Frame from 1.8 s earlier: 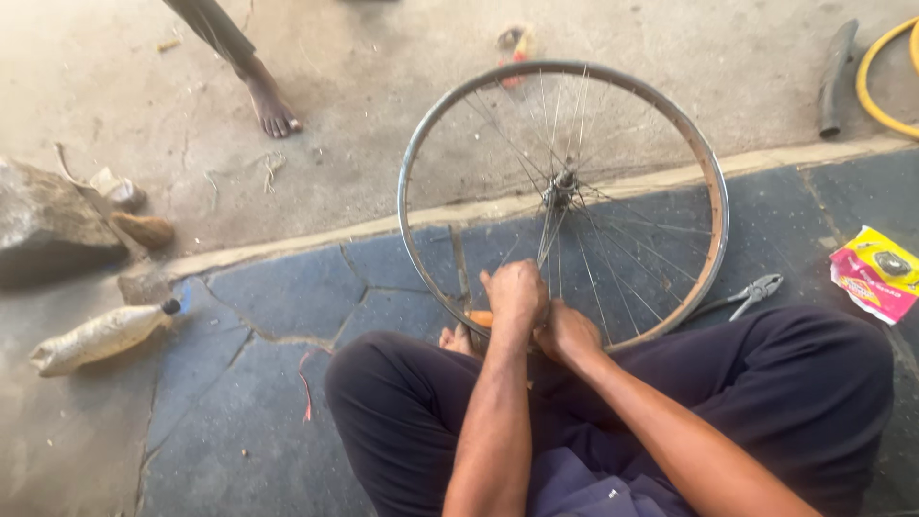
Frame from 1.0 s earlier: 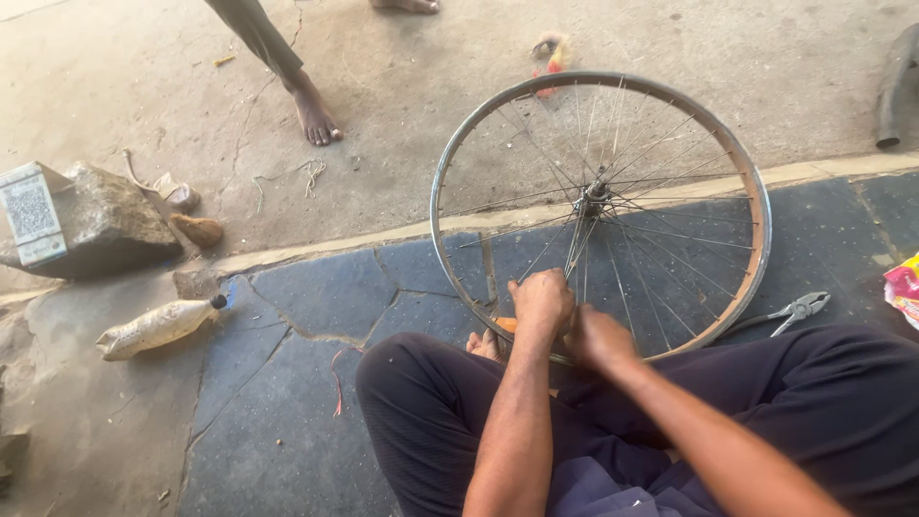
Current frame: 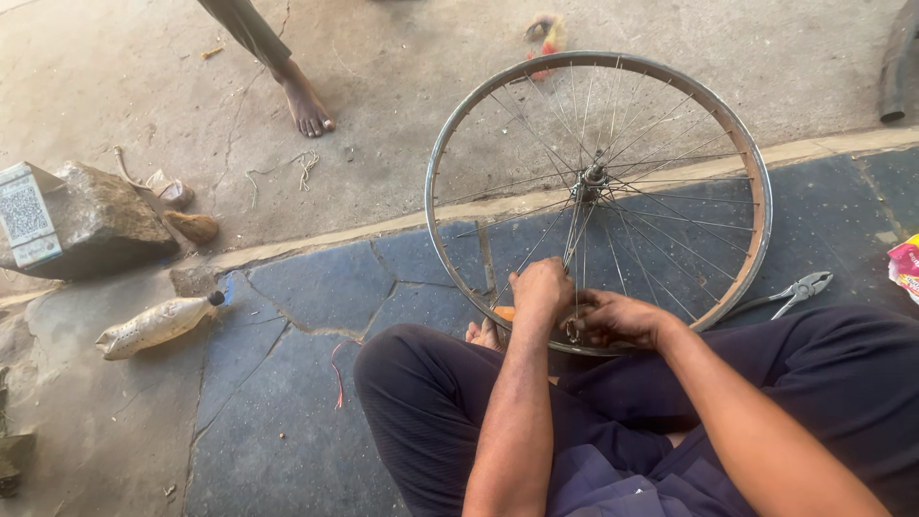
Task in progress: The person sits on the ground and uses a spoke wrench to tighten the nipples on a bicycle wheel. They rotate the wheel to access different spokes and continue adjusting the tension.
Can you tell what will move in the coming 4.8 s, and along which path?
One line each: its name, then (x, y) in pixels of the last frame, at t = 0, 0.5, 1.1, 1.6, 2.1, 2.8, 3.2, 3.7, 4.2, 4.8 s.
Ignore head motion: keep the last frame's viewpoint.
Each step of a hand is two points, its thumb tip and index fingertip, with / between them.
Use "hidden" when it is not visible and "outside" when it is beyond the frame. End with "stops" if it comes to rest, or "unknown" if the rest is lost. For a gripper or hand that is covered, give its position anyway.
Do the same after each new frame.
spoked bicycle wheel: (596, 195) (597, 196) (602, 193) (601, 191) (602, 192) (608, 190) (606, 190) (610, 188) (588, 198) (578, 194)

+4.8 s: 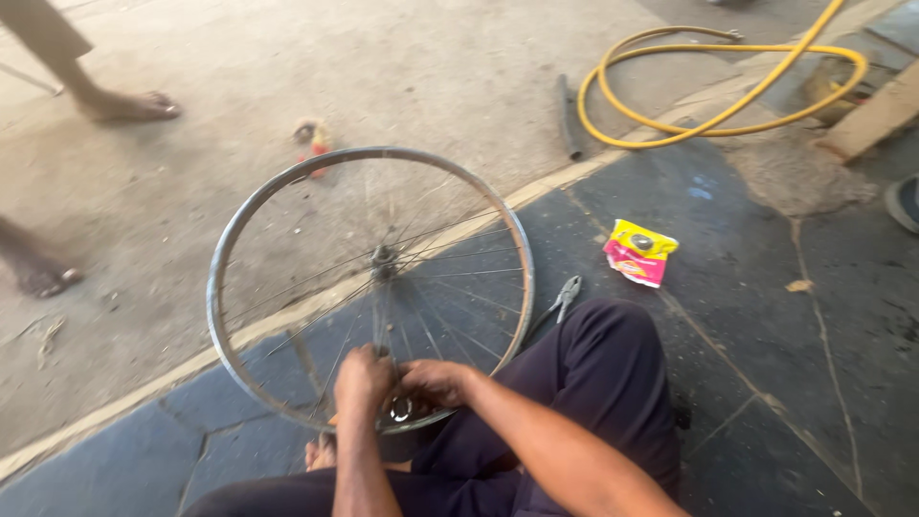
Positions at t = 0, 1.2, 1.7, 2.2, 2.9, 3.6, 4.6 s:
spoked bicycle wheel: (373, 281) (372, 282) (378, 282) (377, 280) (384, 280) (385, 277) (392, 275)
right hand: (395, 398)/(387, 396) (402, 407)/(403, 394) (396, 409)/(393, 399) (400, 402)/(392, 402) (393, 386)/(386, 377) (405, 394)/(390, 395) (387, 397)/(382, 394)

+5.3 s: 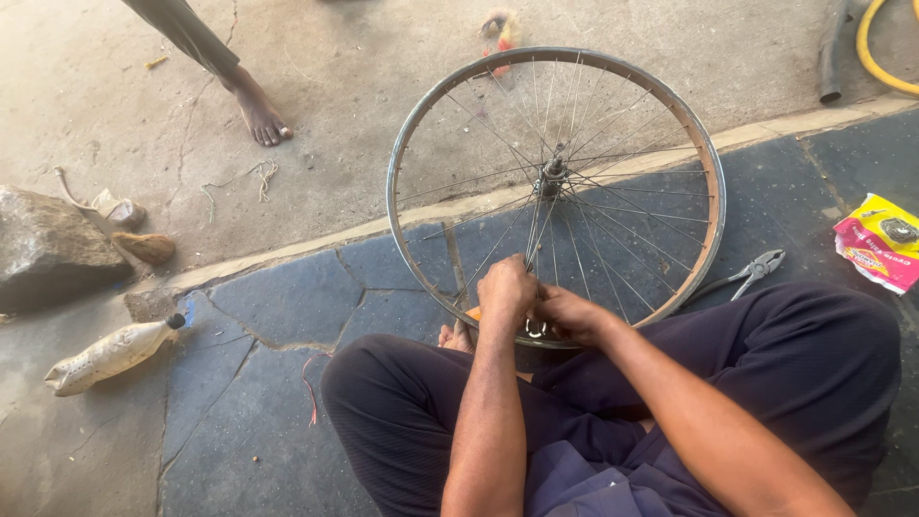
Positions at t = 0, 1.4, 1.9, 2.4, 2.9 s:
right hand: (530, 310)/(518, 298) (534, 304)/(523, 295) (526, 304)/(538, 305) (546, 318)/(531, 314) (530, 317)/(533, 316)

